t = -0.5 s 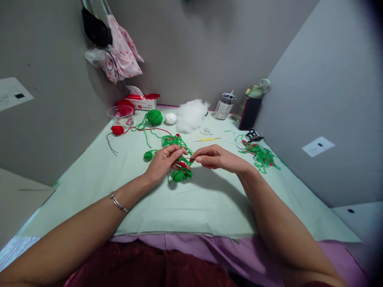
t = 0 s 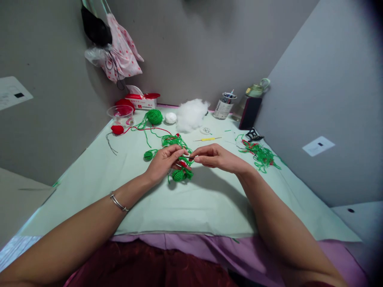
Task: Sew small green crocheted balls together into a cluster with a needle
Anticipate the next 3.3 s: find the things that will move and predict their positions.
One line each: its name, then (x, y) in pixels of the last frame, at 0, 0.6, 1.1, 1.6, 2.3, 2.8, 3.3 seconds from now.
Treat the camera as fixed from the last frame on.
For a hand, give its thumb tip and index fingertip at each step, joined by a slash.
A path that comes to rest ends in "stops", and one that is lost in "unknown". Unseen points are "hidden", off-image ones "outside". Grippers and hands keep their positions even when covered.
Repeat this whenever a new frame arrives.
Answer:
red thread snips: (190, 159) (189, 159) (188, 156) (188, 155) (189, 155) (189, 154) (205, 165)
right hand: (194, 159)/(190, 163) (192, 160)/(187, 165) (190, 156)/(191, 163) (191, 156)/(193, 163) (191, 153)/(193, 163) (194, 150)/(195, 162) (205, 150)/(201, 155)

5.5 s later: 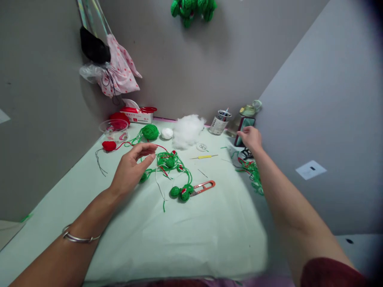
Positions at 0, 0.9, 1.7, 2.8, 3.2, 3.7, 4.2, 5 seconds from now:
small green crocheted ball: (144, 177) (144, 177) (154, 167) hidden hidden hidden hidden hidden
metal sewing needle: (202, 173) (195, 171) (195, 164) (196, 175) (188, 187) (191, 174) stops
left hand: (157, 155)/(157, 149) (161, 173)/(163, 173) (157, 159)/(162, 159) (191, 175)/(187, 192) (180, 165)/(184, 166) (190, 183)/(196, 170) (187, 183)/(192, 165) (188, 183)/(195, 169)
right hand: (239, 132)/(240, 132) (197, 178)/(198, 178) (197, 171)/(195, 168) (197, 178)/(198, 177) (190, 191)/(189, 190) (192, 175)/(192, 177) (189, 180)/(184, 182) (188, 177)/(188, 183)

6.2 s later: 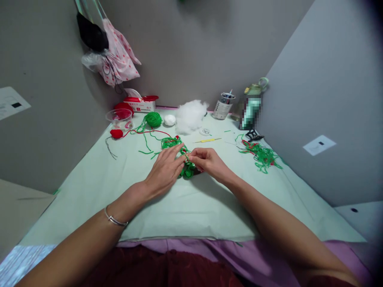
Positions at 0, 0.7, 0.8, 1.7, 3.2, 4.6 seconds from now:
cluster of green crocheted balls: (187, 171) (187, 171) (187, 171) (187, 171) (193, 147) (192, 159)
metal sewing needle: (187, 155) (182, 160) (182, 160) (186, 155) (208, 140) (208, 137)
left hand: (183, 164)/(189, 158) (182, 158)/(181, 160) (182, 158)/(180, 160) (175, 152)/(174, 153) (191, 137)/(187, 139) (191, 147)/(192, 156)
right hand: (186, 157)/(191, 163) (185, 162)/(185, 166) (185, 162)/(184, 165) (186, 157)/(187, 160) (214, 137)/(212, 140) (209, 140)/(208, 143)

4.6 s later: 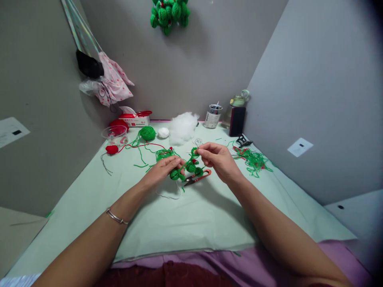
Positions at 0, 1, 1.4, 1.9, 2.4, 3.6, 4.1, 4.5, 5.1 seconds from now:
cluster of green crocheted balls: (183, 170) (184, 174) (181, 171) (181, 171) (181, 172) (181, 173) (179, 175) (180, 179) (184, 192)
small green crocheted ball: (199, 171) (198, 173) (202, 175) (199, 178) (198, 174) (191, 182) (182, 183) (186, 185) (193, 188)
metal sewing needle: (196, 148) (194, 150) (191, 152) (189, 156) (188, 158) (186, 161) (187, 156) hidden hidden
left hand: (182, 158)/(184, 166) (189, 168)/(190, 171) (186, 163)/(188, 163) (186, 164)/(188, 162) (185, 164)/(188, 161) (186, 165)/(186, 165) (187, 164)/(182, 163) (187, 172)/(177, 164) (192, 179)/(189, 184)
right hand: (197, 151)/(197, 153) (194, 152)/(196, 155) (196, 153)/(195, 153) (191, 158)/(193, 158) (190, 158)/(190, 160) (187, 161)/(187, 163) (191, 157)/(188, 159) (185, 168)/(179, 169) (196, 151)/(197, 156)

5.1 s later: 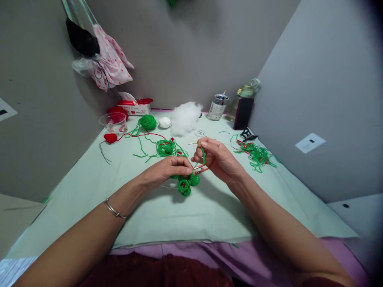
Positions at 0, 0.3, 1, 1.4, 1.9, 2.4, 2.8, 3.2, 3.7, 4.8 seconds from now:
cluster of green crocheted balls: (185, 184) (189, 189) (190, 186) (185, 172) (183, 160) (183, 158) (182, 157) (180, 156) (182, 156) (184, 158)
metal sewing needle: hidden hidden (197, 143) (202, 143) (194, 147) (193, 148) (193, 148) (191, 148) (189, 149) (189, 155)
left hand: (195, 171)/(191, 176) (196, 174)/(189, 178) (193, 175)/(194, 176) (191, 169)/(192, 161) (186, 153)/(187, 148) (186, 155)/(185, 146) (184, 154)/(182, 145) (184, 151)/(179, 143) (183, 149)/(179, 142) (185, 153)/(179, 148)
right hand: (201, 142)/(200, 147) (203, 142)/(203, 147) (211, 136)/(210, 141) (211, 136)/(212, 141) (202, 145)/(204, 147) (199, 149)/(199, 150) (200, 148)/(200, 150) (198, 150)/(197, 151) (195, 151)/(191, 154) (191, 155)/(190, 158)

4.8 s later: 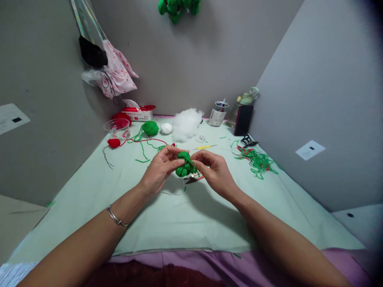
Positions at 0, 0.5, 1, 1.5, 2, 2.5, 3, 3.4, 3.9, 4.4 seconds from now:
cluster of green crocheted balls: (185, 164) (185, 166) (183, 162) (189, 171) (192, 177) (191, 173) (188, 166) (187, 165) (188, 165) (184, 161)
metal sewing needle: (190, 161) (190, 161) (189, 163) (191, 159) (200, 160) (206, 146) (193, 155) (191, 161) (190, 161) (188, 158)
left hand: (187, 160)/(181, 154) (187, 160)/(184, 154) (186, 158)/(181, 151) (191, 166)/(189, 157) (193, 167)/(193, 160) (191, 163)/(192, 158) (184, 155)/(186, 151) (182, 155)/(185, 151) (185, 158)/(184, 152) (184, 157)/(181, 151)
right hand: (192, 162)/(191, 164) (191, 163)/(191, 165) (187, 166)/(192, 165) (193, 160)/(191, 161) (197, 150)/(199, 157) (211, 145)/(212, 146) (196, 158)/(195, 161) (195, 162)/(193, 167) (190, 162)/(191, 165) (190, 159)/(187, 158)

